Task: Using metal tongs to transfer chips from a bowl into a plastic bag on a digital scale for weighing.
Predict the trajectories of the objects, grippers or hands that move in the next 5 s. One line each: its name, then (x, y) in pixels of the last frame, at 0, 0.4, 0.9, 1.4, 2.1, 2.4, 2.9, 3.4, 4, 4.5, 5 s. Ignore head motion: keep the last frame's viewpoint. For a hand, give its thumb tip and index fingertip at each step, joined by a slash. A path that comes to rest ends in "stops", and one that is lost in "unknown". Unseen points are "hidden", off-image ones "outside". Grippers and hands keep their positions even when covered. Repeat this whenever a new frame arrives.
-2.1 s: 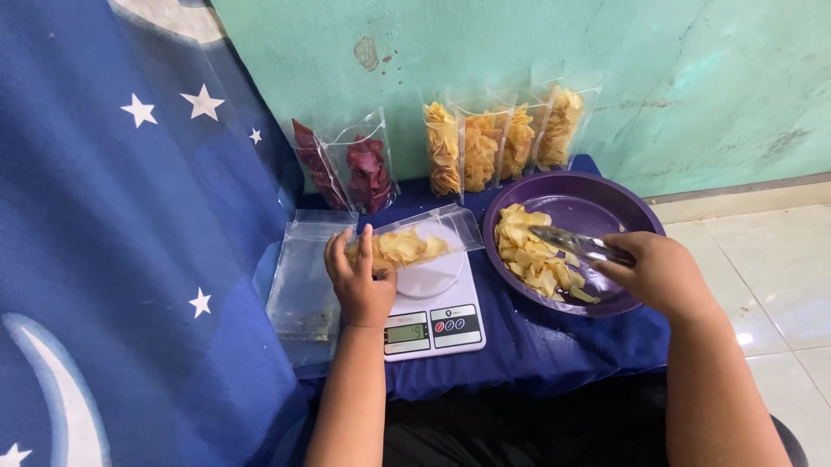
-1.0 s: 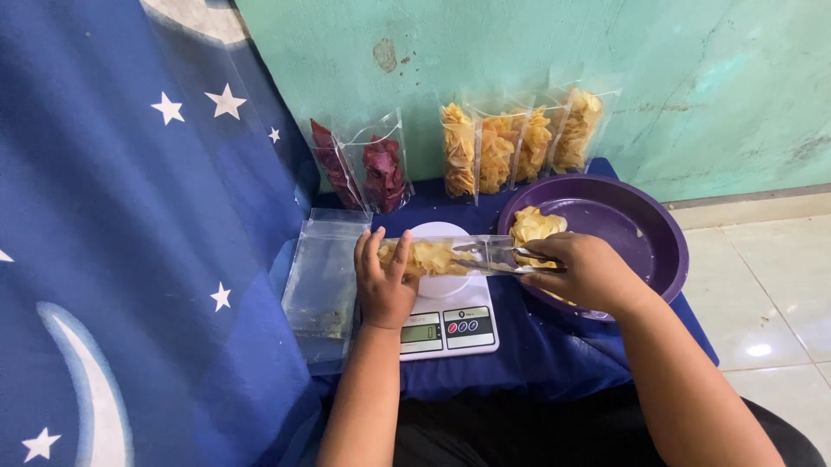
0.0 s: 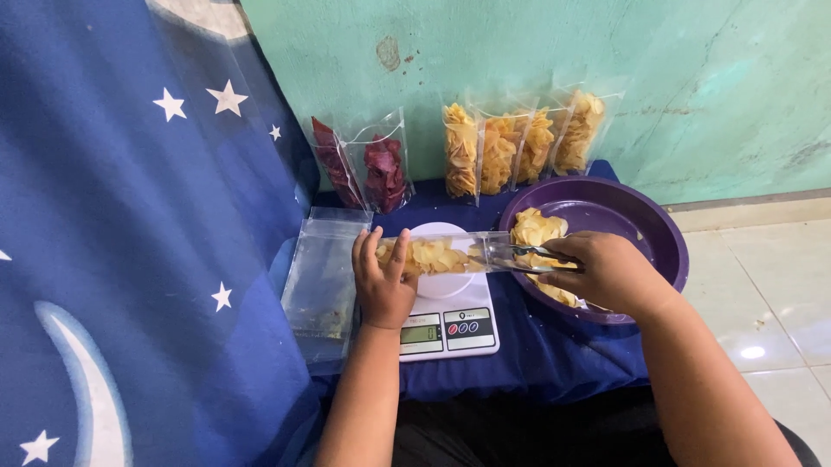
clear plastic bag partly filled with yellow chips: (435, 254) (436, 254) (436, 255) (433, 249) (426, 243) (409, 235) (430, 229) stops
metal tongs: (545, 261) (528, 256) (519, 256) (542, 255) (617, 256) (612, 246) (604, 247) (602, 245) (600, 249) (603, 241) (610, 245)
left hand: (402, 266)/(410, 230) (400, 266)/(410, 230) (401, 267)/(412, 231) (399, 268)/(400, 227) (406, 264)/(380, 231) (436, 264)/(392, 225) (440, 279)/(380, 219) (394, 253)/(364, 235) (375, 245)/(375, 233) (454, 287)/(390, 225) (423, 257)/(389, 216)
right hand: (546, 280)/(550, 251) (534, 275)/(535, 245) (529, 277)/(527, 247) (539, 273)/(542, 245) (630, 278)/(636, 255) (619, 272)/(635, 245) (605, 272)/(622, 249) (603, 271)/(624, 249) (604, 274)/(622, 252) (598, 261)/(623, 248) (601, 259)/(613, 232)

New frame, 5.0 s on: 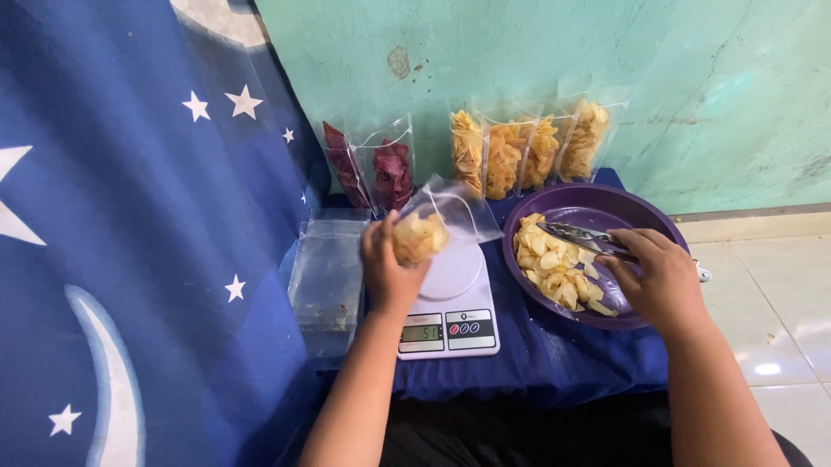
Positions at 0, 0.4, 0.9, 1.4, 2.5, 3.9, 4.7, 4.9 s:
clear plastic bag partly filled with yellow chips: (435, 226) (431, 248) (445, 259) (450, 260) (439, 249) (439, 249) (418, 236) (417, 232)
metal tongs: (610, 246) (579, 263) (553, 269) (547, 275) (626, 260) (596, 257) (631, 254) (616, 252)
left hand: (427, 256)/(395, 215) (398, 255)/(406, 225) (414, 256)/(426, 234) (419, 258)/(430, 236) (412, 268)/(408, 230) (405, 264)/(409, 226) (428, 260)/(380, 223) (455, 271)/(397, 235)
right hand: (602, 260)/(614, 234) (566, 280)/(569, 245) (540, 291)/(544, 254) (536, 291)/(542, 268) (625, 278)/(640, 252) (585, 273)/(587, 245) (628, 276)/(645, 240) (615, 275)/(632, 242)

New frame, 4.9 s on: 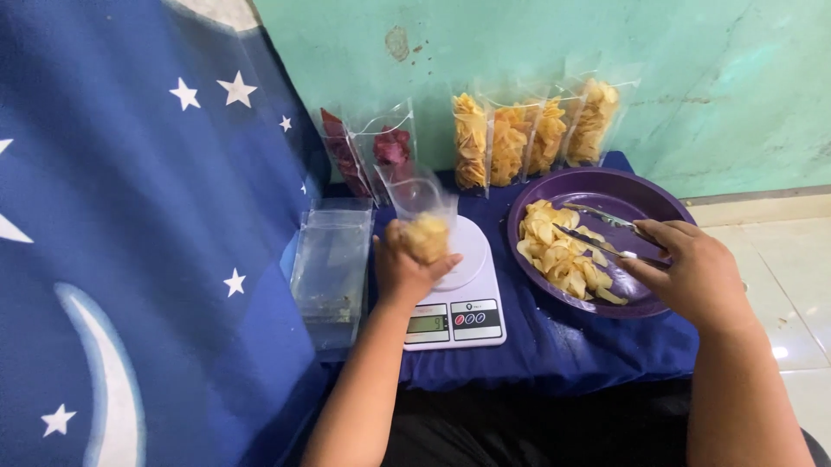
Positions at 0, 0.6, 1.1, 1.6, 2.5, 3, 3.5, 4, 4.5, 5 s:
clear plastic bag partly filled with yellow chips: (421, 221) (435, 221) (435, 221) (436, 215) (464, 230) (464, 243) (454, 244) stops
metal tongs: (626, 239) (614, 243) (614, 244) (651, 235) (643, 232) (572, 266) (553, 266) (594, 258) (635, 260) (586, 265)
left hand: (459, 260)/(400, 224) (362, 257)/(335, 225) (403, 249)/(369, 225) (469, 258)/(400, 218) (429, 237)/(427, 205) (430, 238)/(442, 222) (426, 236)/(431, 220) (414, 239)/(412, 216) (422, 251)/(412, 218) (419, 237)/(420, 217)
right hand: (624, 262)/(643, 228) (611, 267)/(632, 232) (608, 268)/(630, 232) (644, 249)/(666, 226) (637, 251)/(650, 222) (562, 283)/(562, 252) (545, 276)/(542, 253) (593, 276)/(596, 248) (629, 285)/(634, 246) (577, 286)/(578, 252)

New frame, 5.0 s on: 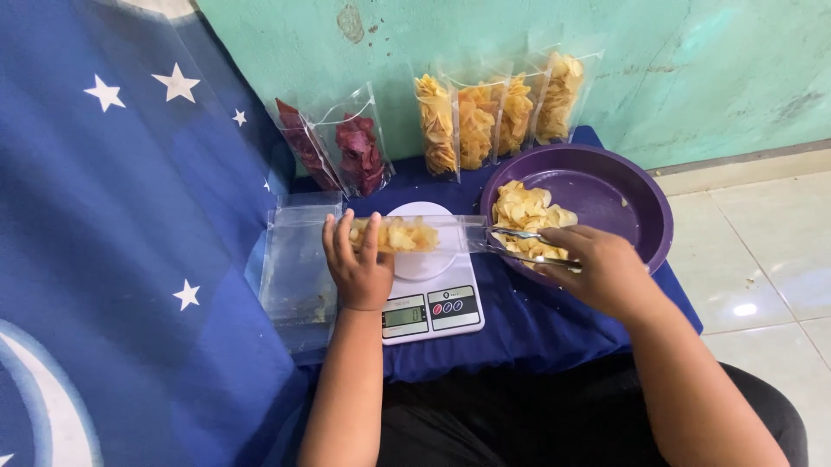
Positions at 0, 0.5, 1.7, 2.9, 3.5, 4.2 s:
metal tongs: (552, 250) (502, 255) (534, 242) (530, 251) (508, 253) (520, 249)
right hand: (544, 272)/(544, 237) (499, 274)/(500, 245) (535, 260)/(537, 233) (531, 273)/(529, 236) (508, 274)/(505, 248) (521, 270)/(524, 241)

